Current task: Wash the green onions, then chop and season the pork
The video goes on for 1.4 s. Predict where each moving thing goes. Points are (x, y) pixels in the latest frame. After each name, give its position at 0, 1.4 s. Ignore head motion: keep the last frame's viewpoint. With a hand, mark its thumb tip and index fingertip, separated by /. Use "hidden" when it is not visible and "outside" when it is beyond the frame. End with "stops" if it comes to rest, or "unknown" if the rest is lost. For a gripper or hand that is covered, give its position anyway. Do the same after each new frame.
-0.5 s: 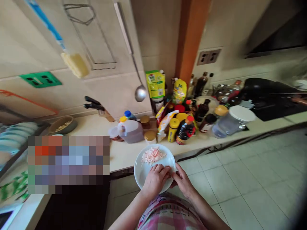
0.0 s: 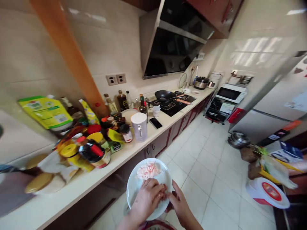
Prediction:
white plate of chopped pork: (149, 186) (216, 102)
left hand: (162, 192)/(166, 188) (208, 100)/(209, 100)
right hand: (166, 190)/(167, 179) (222, 101)/(221, 104)

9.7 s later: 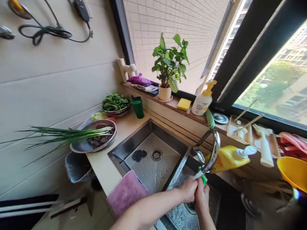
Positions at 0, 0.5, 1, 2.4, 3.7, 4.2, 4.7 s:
green and white striped dishcloth: (202, 177) (193, 174) (194, 178) (192, 187) (207, 204) (188, 206) (212, 213)
right hand: (201, 179)/(199, 181) (195, 177)/(193, 171) (194, 182)/(194, 175) (197, 183)/(187, 181) (208, 207)/(210, 206) (185, 209)/(187, 207) (204, 210)/(206, 209)

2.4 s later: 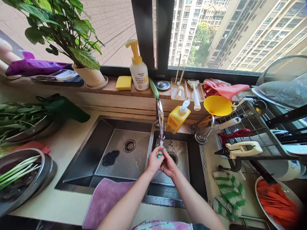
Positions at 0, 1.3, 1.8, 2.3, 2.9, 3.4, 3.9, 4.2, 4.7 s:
green and white striped dishcloth: (160, 156) (179, 156) (168, 167) (183, 159) (166, 154) (167, 153) (155, 169) (150, 140) (151, 141)
left hand: (164, 156)/(164, 148) (166, 143)/(167, 143) (167, 141)/(167, 142) (167, 142)/(170, 143) (163, 144)/(164, 145) (166, 160)/(162, 157) (158, 157)/(161, 156) (146, 140)/(145, 136) (161, 150)/(164, 148)
right hand: (164, 150)/(157, 153) (181, 157)/(182, 155) (167, 170)/(168, 168) (179, 161)/(180, 159) (162, 156)/(160, 155) (168, 152)/(165, 149) (152, 154)/(152, 159) (165, 131)/(164, 125) (168, 142)/(166, 134)

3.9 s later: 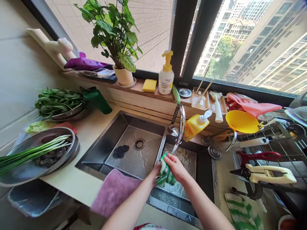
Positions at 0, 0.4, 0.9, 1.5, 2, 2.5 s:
green and white striped dishcloth: (166, 172) (163, 143) stops
left hand: (169, 161)/(172, 161) (160, 141)/(159, 137) (174, 154)/(177, 153) (155, 198)/(158, 195) (158, 199)/(163, 197) (157, 199)/(161, 197)
right hand: (166, 156)/(165, 161) (179, 137)/(179, 130) (179, 148)/(178, 139) (173, 173)/(174, 171) (179, 175)/(178, 171) (177, 176)/(178, 173)

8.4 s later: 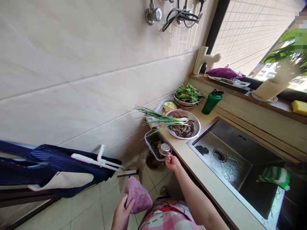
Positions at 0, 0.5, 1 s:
pink towel: (139, 195) (147, 198) (160, 173)
left hand: (134, 199)/(132, 195) (142, 182)/(144, 178) (156, 159)/(156, 154)
right hand: (169, 151)/(167, 152) (170, 155)/(175, 158) (169, 159)/(171, 158)

